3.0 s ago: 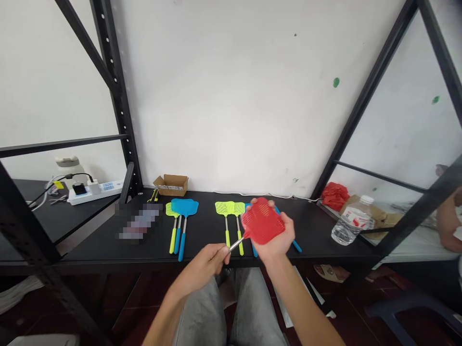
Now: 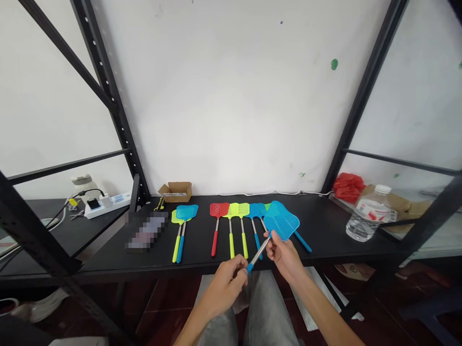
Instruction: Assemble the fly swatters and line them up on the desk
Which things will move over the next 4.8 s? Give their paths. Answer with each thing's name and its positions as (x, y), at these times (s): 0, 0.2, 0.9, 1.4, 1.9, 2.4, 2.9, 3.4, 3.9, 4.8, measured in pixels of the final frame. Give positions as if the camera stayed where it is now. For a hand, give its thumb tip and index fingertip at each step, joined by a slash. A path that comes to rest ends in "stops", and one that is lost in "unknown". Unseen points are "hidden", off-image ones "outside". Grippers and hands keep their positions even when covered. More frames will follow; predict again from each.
blue fly swatter: (266, 241) (252, 264) (256, 246) (258, 250) (258, 245) (264, 239) (270, 237) (271, 236) (256, 235) (243, 237)
left hand: (250, 268)/(250, 279) (257, 267)/(258, 277) (232, 258)/(226, 272) (240, 260)/(242, 259) (229, 257)/(230, 262) (216, 256)/(216, 261) (225, 258)/(225, 261) (216, 256)/(213, 265) (180, 257)/(178, 260) (138, 259)/(135, 254)
right hand: (272, 231)/(264, 235) (255, 252)/(254, 255) (272, 230)/(273, 237) (260, 242)/(252, 248) (283, 228)/(279, 234) (309, 218)/(304, 224) (283, 226)/(274, 232) (300, 220)/(294, 225) (290, 223)/(282, 227) (329, 216)/(316, 222)

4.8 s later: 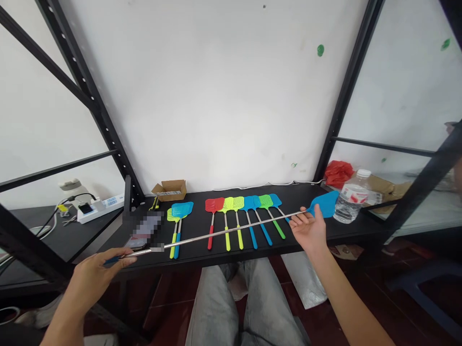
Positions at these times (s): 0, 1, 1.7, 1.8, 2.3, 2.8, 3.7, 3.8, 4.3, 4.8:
blue fly swatter: (235, 229) (239, 226) (250, 230) (251, 231) (275, 223) (273, 223) (202, 215) (205, 221) (207, 216) (207, 216)
left hand: (134, 258)/(131, 254) (161, 249)/(158, 246) (212, 246)/(213, 251) (217, 247)/(218, 253) (216, 250)/(211, 262) (215, 248)/(209, 263) (200, 236)/(199, 232) (202, 237)/(199, 233) (200, 238)/(195, 230) (185, 244)/(183, 237)
right hand: (317, 204)/(305, 210) (305, 205)/(290, 210) (284, 214)/(268, 221) (283, 213)/(268, 220) (321, 204)/(303, 207) (313, 207)/(293, 212) (261, 224)/(249, 230) (259, 226)/(248, 233) (255, 229)/(245, 239) (254, 230)/(244, 241)

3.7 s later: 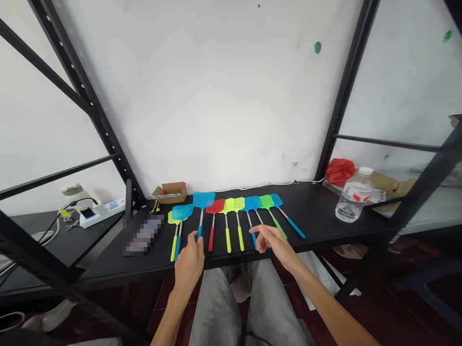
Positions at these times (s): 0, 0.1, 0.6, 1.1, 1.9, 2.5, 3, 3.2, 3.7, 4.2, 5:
blue fly swatter: (180, 228) (180, 228) (180, 228) (183, 231) (256, 232) (246, 248) (249, 242) (251, 238) (252, 238) (251, 241) (255, 233)
left hand: (201, 239)/(199, 235) (202, 240)/(199, 236) (201, 241)/(195, 232) (186, 247)/(184, 240) (238, 258)/(245, 243) (244, 255)/(244, 269) (236, 256)/(233, 270) (228, 258)/(223, 273) (236, 257)/(240, 256) (232, 254)/(230, 262) (226, 255)/(225, 263)
right hand: (261, 226)/(250, 232) (259, 228)/(248, 235) (255, 231)/(245, 241) (254, 232)/(244, 243) (267, 219)/(254, 222) (247, 242)/(247, 250) (260, 227)/(259, 233) (273, 218)/(272, 222) (263, 224)/(256, 233) (259, 227)/(252, 238) (272, 217)/(263, 223)

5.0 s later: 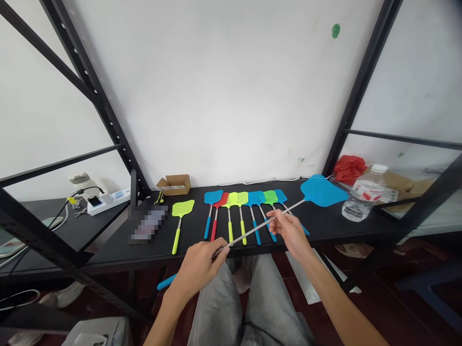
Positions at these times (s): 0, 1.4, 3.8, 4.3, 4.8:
blue fly swatter: (258, 228) (278, 219) (208, 233) (240, 218) (256, 219)
left hand: (229, 248)/(227, 256) (223, 253)/(209, 268) unknown
right hand: (277, 212)/(267, 219) (303, 202)/(297, 208) (322, 198)/(307, 204) (322, 198)/(305, 204) (315, 202)/(297, 209)

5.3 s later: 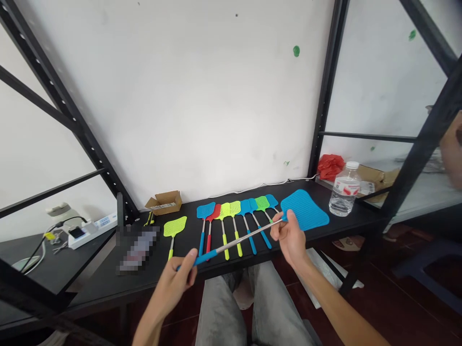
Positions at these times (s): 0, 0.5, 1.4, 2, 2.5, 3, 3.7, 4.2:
blue fly swatter: (258, 231) (266, 235) (194, 228) stops
neon yellow fly swatter: (172, 243) (172, 243) (172, 243) (172, 243) (204, 224) (241, 254) (244, 251) (246, 247)
left hand: (195, 251)/(185, 284) (226, 257)/(215, 289) (189, 245)/(193, 261) (178, 257)/(172, 249) (202, 252)/(206, 235) (237, 265)/(239, 276) (239, 266)/(228, 287) (234, 264)/(235, 278)
right hand: (293, 209)/(277, 219) (279, 222)/(263, 233) (248, 236)/(236, 244) (246, 239)/(235, 250) (246, 237)/(236, 240) (243, 244)/(236, 253) (252, 236)/(253, 245) (255, 233)/(247, 237)

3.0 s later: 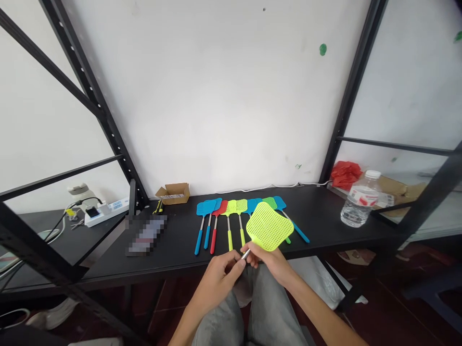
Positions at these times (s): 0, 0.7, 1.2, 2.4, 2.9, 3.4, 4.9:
neon yellow fly swatter: (250, 251) (254, 248) (255, 244) (270, 231) (271, 226) (275, 226) (247, 229)
left hand: (244, 262)/(244, 272) (245, 262)/(233, 281) (241, 260)/(240, 274) (228, 261)/(215, 276) (240, 260)/(232, 275) (228, 262)/(214, 276) (159, 261)/(154, 260)
right hand: (251, 242)/(243, 250) (260, 235)/(260, 244) (263, 232)/(255, 235) (301, 208)/(293, 214) (256, 234)/(248, 244) (276, 219)/(270, 229) (332, 202)/(321, 203)

